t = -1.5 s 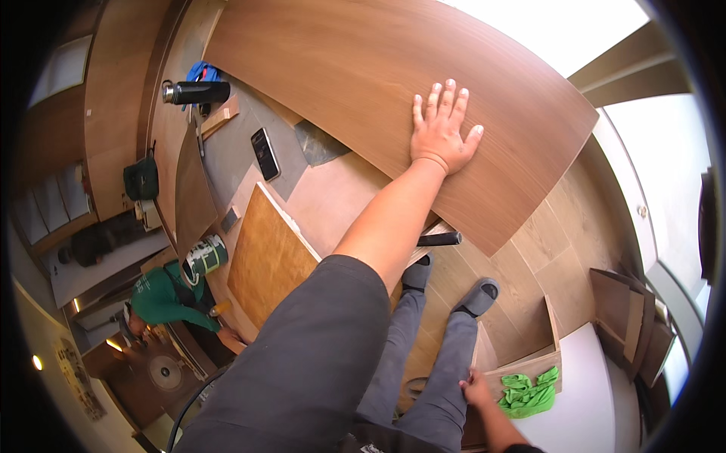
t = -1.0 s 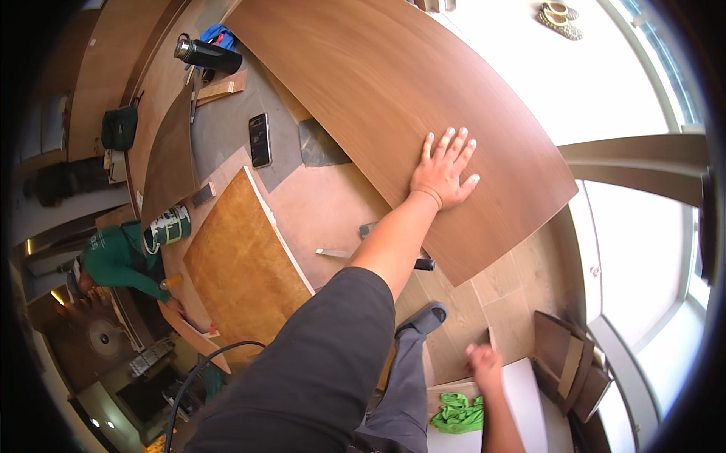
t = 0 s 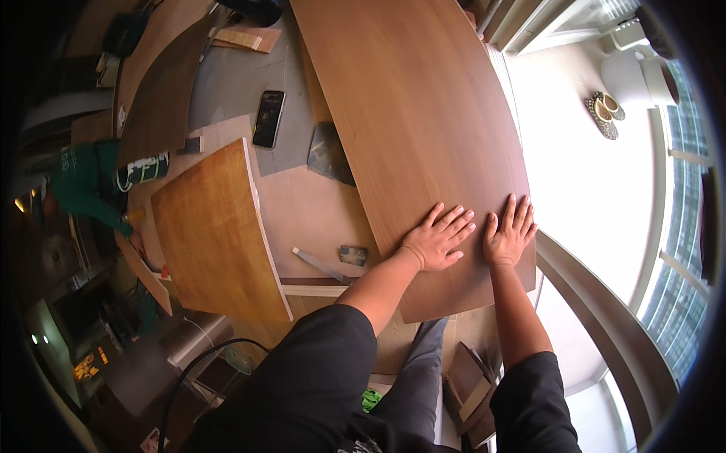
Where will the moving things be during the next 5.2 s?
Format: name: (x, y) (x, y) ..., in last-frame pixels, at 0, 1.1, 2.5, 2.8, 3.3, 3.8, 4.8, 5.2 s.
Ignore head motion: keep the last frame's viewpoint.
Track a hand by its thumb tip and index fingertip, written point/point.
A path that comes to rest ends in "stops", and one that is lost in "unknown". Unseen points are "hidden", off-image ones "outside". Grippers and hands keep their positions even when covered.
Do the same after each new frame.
left hand: (460, 253)/(473, 222) (397, 216)/(381, 182) (368, 177)/(368, 194) (380, 214)/(381, 226) (398, 259)/(391, 264) (377, 243)/(381, 256) (370, 231)/(358, 217) (375, 227)/(364, 213)
right hand: (495, 214)/(514, 195) (402, 130)/(417, 100) unknown

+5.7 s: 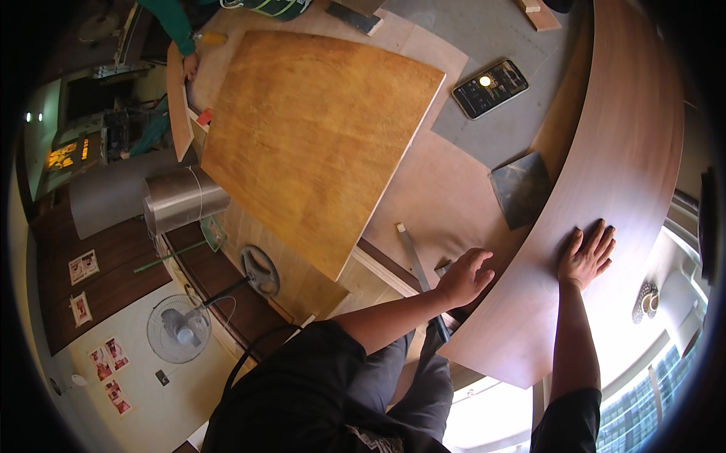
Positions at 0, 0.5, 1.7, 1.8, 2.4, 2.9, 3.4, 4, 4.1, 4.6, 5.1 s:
left hand: (491, 272)/(491, 251) (484, 285)/(482, 264) (185, 422)/(170, 380) (130, 447)/(107, 412) (154, 368)/(159, 358) (230, 309)/(239, 311) (316, 374)/(314, 370) (364, 442)/(393, 429) (369, 413)/(396, 384) outside outside

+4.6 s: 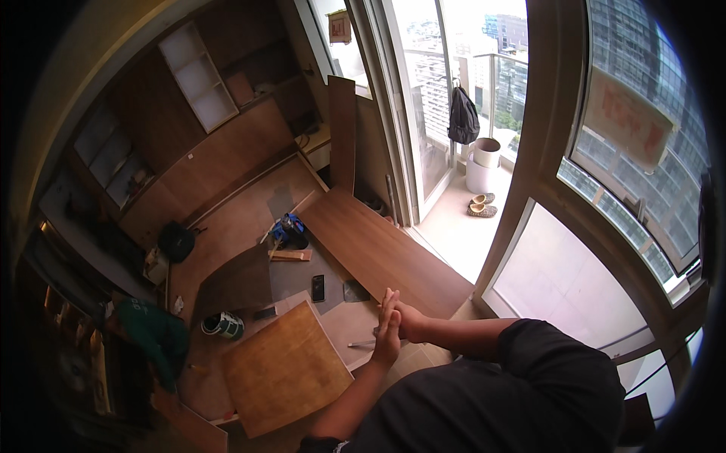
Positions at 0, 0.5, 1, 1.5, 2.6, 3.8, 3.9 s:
left hand: (381, 314)/(377, 291) (346, 318)/(357, 303) (375, 427)/(378, 432) (379, 423)/(384, 427) (378, 428)/(387, 430) (353, 406)/(359, 408) (362, 394)/(366, 396)
right hand: (386, 295)/(377, 307) (390, 323)/(394, 317) (516, 368)/(515, 369) (540, 371)/(537, 372) (527, 355)/(525, 355) (484, 293)/(487, 295) (480, 289)/(484, 290)

